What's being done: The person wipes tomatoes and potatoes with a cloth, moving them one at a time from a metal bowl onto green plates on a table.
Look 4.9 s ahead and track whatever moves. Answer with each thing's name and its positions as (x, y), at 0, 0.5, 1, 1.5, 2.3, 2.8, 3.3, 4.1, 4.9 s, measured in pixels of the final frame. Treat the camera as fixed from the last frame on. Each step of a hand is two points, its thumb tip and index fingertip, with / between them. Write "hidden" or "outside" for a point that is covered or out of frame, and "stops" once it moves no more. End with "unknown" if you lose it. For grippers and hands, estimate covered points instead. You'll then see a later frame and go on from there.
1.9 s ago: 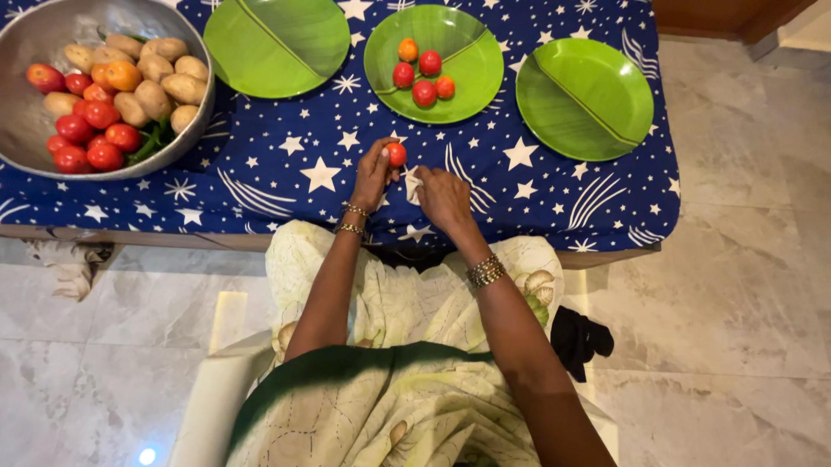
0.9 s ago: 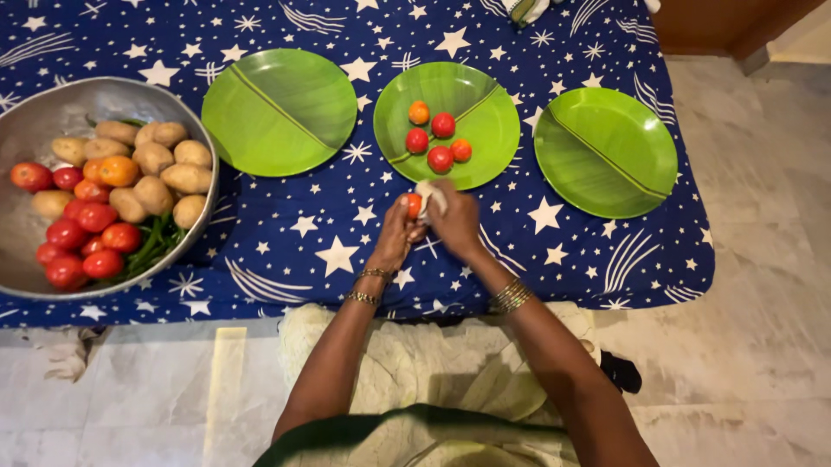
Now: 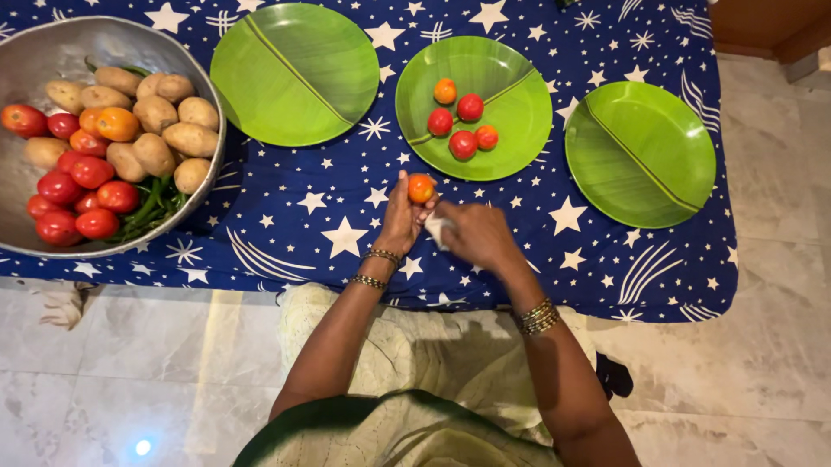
small orange-red tomato: (419, 188) (424, 189) (431, 192) (443, 190) (426, 180) (423, 179) (447, 140) (501, 120) (501, 120)
small white cloth: (438, 230) (440, 182) (446, 195) (468, 176) (445, 177) (447, 183) (433, 218) stops
left hand: (401, 170)/(431, 184) (411, 175)/(436, 182) (417, 179)/(438, 180) (433, 190)/(443, 168) (415, 179)/(426, 160) (421, 182)/(422, 160) (460, 155)/(447, 126) (490, 109)/(498, 75) (144, 161)/(128, 147)
right hand: (447, 233)/(441, 214) (443, 184)/(445, 171) (450, 192)/(453, 182) (474, 177)/(475, 164) (458, 190)/(449, 179) (460, 191)/(452, 185) (442, 214)/(432, 213) stops

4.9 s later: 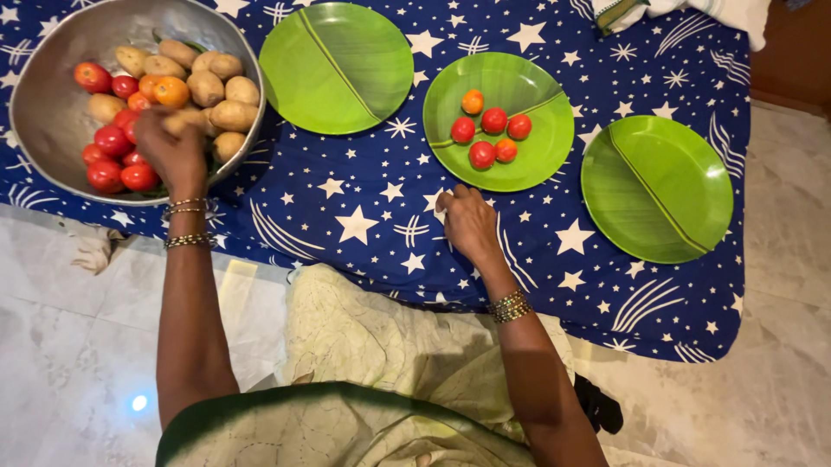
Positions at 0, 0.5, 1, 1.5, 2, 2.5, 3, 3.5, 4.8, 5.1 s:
small white cloth: (440, 210) (476, 176) (452, 186) (438, 194) (440, 193) (445, 192) (468, 177) (449, 175) (463, 198) (474, 194)
oval brown potato: (186, 123) (432, 158) (396, 130) (237, 133) stops
plump red tomato: (135, 131) (135, 131) (135, 131) (135, 131) (135, 131) (174, 121) (452, 182) (435, 182) (449, 180) (458, 190)
left hand: (181, 123)/(169, 108) (411, 154)/(429, 146) (398, 154)/(392, 124) (197, 132)/(174, 105) (169, 162)/(154, 157) (176, 120)/(153, 101) (461, 198)/(457, 159) (447, 196)/(445, 164) (456, 199)/(447, 159) (466, 212)/(463, 170)
right hand: (452, 210)/(442, 209) (480, 177)/(482, 158) (462, 190)/(458, 174) (448, 196)/(442, 181) (450, 197)/(443, 184) (456, 195)/(449, 179) (476, 185)/(473, 169) (455, 191)/(451, 175) (463, 189)/(461, 185) (475, 191)/(470, 184)

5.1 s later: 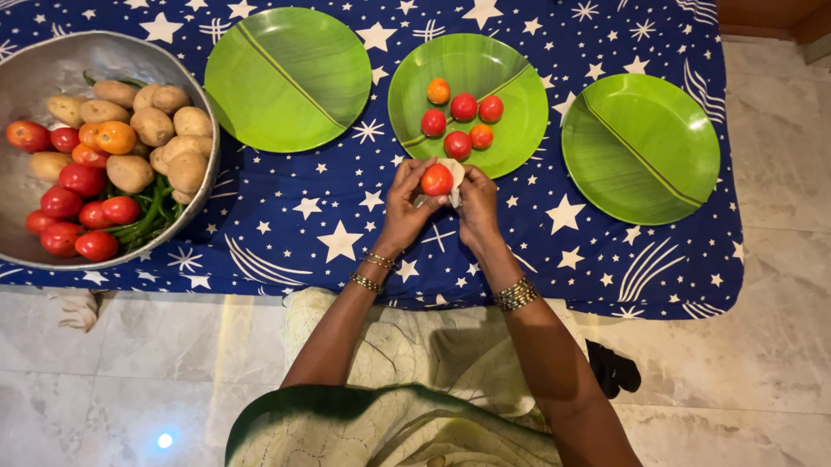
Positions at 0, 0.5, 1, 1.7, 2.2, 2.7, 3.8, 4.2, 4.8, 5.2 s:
small white cloth: (454, 178) (475, 192) (492, 203) (489, 200) (486, 199) (483, 202) (477, 205) (479, 203) (474, 205) (482, 205)
plump red tomato: (436, 179) (464, 200) (477, 198) (470, 204) (465, 200) (465, 201) (460, 201) (463, 201) (456, 195) (464, 200)
left hand: (450, 200)/(438, 157) (472, 219)/(463, 184) (474, 219)/(477, 180) (471, 222)/(471, 189) (470, 218)/(466, 181) (470, 218)/(465, 186) (449, 196)/(465, 186) (460, 204)/(467, 183) (457, 200)/(464, 185) (461, 206)/(468, 184)
right hand: (455, 175)/(449, 168) (488, 200)/(480, 185) (496, 193)/(487, 191) (494, 198)/(487, 188) (492, 198)/(488, 190) (487, 196)/(480, 191) (480, 198)/(474, 192) (484, 197)/(476, 192) (478, 202)/(475, 193) (483, 198)/(476, 194)

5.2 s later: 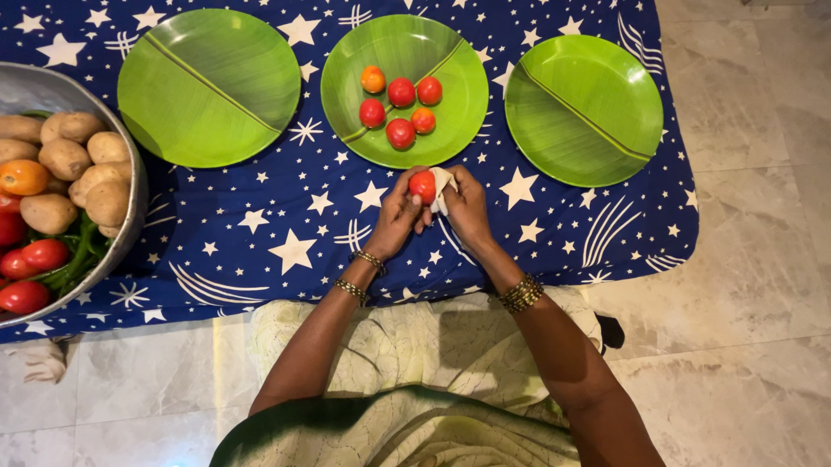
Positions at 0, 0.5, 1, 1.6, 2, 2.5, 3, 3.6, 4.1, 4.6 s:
small white cloth: (443, 188) (450, 185) (442, 182) (443, 176) (446, 181) (446, 179) (453, 173) (415, 187) (419, 196) (432, 193)
plump red tomato: (422, 187) (433, 190) (427, 183) (426, 185) (432, 191) (434, 195) (435, 195) (407, 172) (414, 184) (419, 189)
left hand: (420, 193)/(426, 168) (428, 199)/(433, 168) (422, 191)/(425, 166) (432, 204)/(428, 168) (435, 210)/(432, 173) (439, 212)/(434, 180) (441, 212)/(435, 183) (404, 186)/(409, 163) (417, 194)/(424, 177) (426, 199)/(429, 185)
right hand: (443, 181)/(435, 178) (453, 178)/(436, 174) (450, 173)/(433, 173) (436, 176)/(433, 173) (452, 168)/(433, 187) (453, 169)/(445, 195) (448, 171)/(454, 177) (412, 201)/(426, 157) (421, 194)/(428, 167) (433, 186)/(428, 175)

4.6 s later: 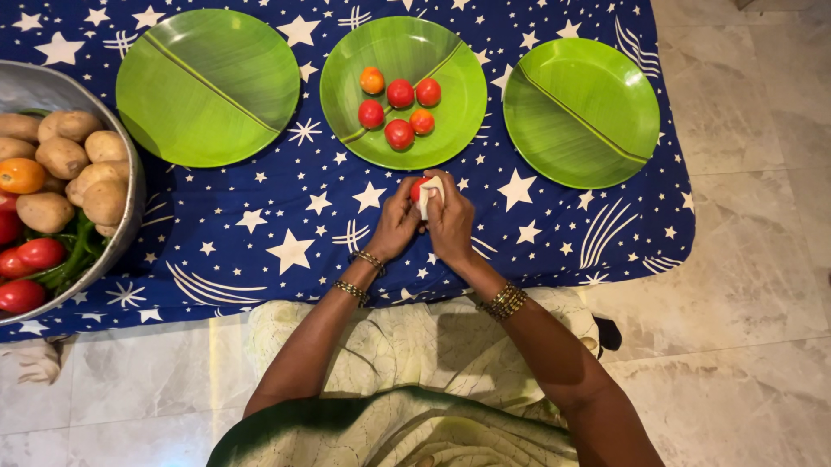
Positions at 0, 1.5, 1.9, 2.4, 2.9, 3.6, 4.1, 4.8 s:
small white cloth: (431, 193) (438, 182) (440, 182) (433, 185) (439, 182) (447, 177) (465, 168) (430, 189)
left hand: (425, 199)/(428, 185) (410, 187)/(418, 167) (435, 209)/(430, 164) (420, 193)/(413, 175) (411, 187)/(420, 172) (425, 197)/(427, 182) (412, 187)/(413, 165) (387, 177)/(417, 182)
right hand: (433, 186)/(428, 175) (438, 180)/(436, 169) (440, 178)/(435, 171) (433, 178)/(427, 168) (440, 174)/(431, 173) (448, 173)/(441, 179) (463, 160)/(468, 160) (435, 186)/(426, 171)

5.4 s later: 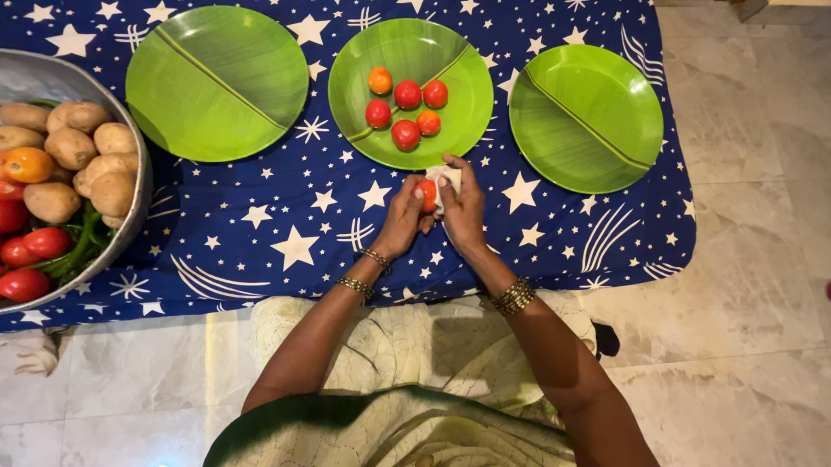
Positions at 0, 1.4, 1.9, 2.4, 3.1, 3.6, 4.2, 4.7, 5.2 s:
small white cloth: (444, 182) (436, 184) (434, 186) (418, 189) (424, 190) (435, 184) (447, 176) (440, 181) (428, 186)
plump red tomato: (426, 195) (419, 191) (419, 193) (410, 189) (415, 192) (419, 183) (429, 185) (426, 185) (418, 190)
left hand: (419, 187)/(432, 188) (405, 179)/(425, 181) (411, 181)/(426, 181) (406, 177)/(420, 172) (420, 189)/(427, 171) (421, 186)/(418, 178) (419, 185)/(431, 171) (428, 193)/(433, 173) (423, 193)/(427, 165)
right hand: (441, 181)/(444, 161) (441, 190)/(430, 168) (439, 192)/(427, 171) (426, 200)/(416, 175) (439, 198)/(421, 175) (448, 191)/(433, 169) (450, 180)/(441, 164) (442, 185)/(435, 167) (438, 194)/(422, 176)

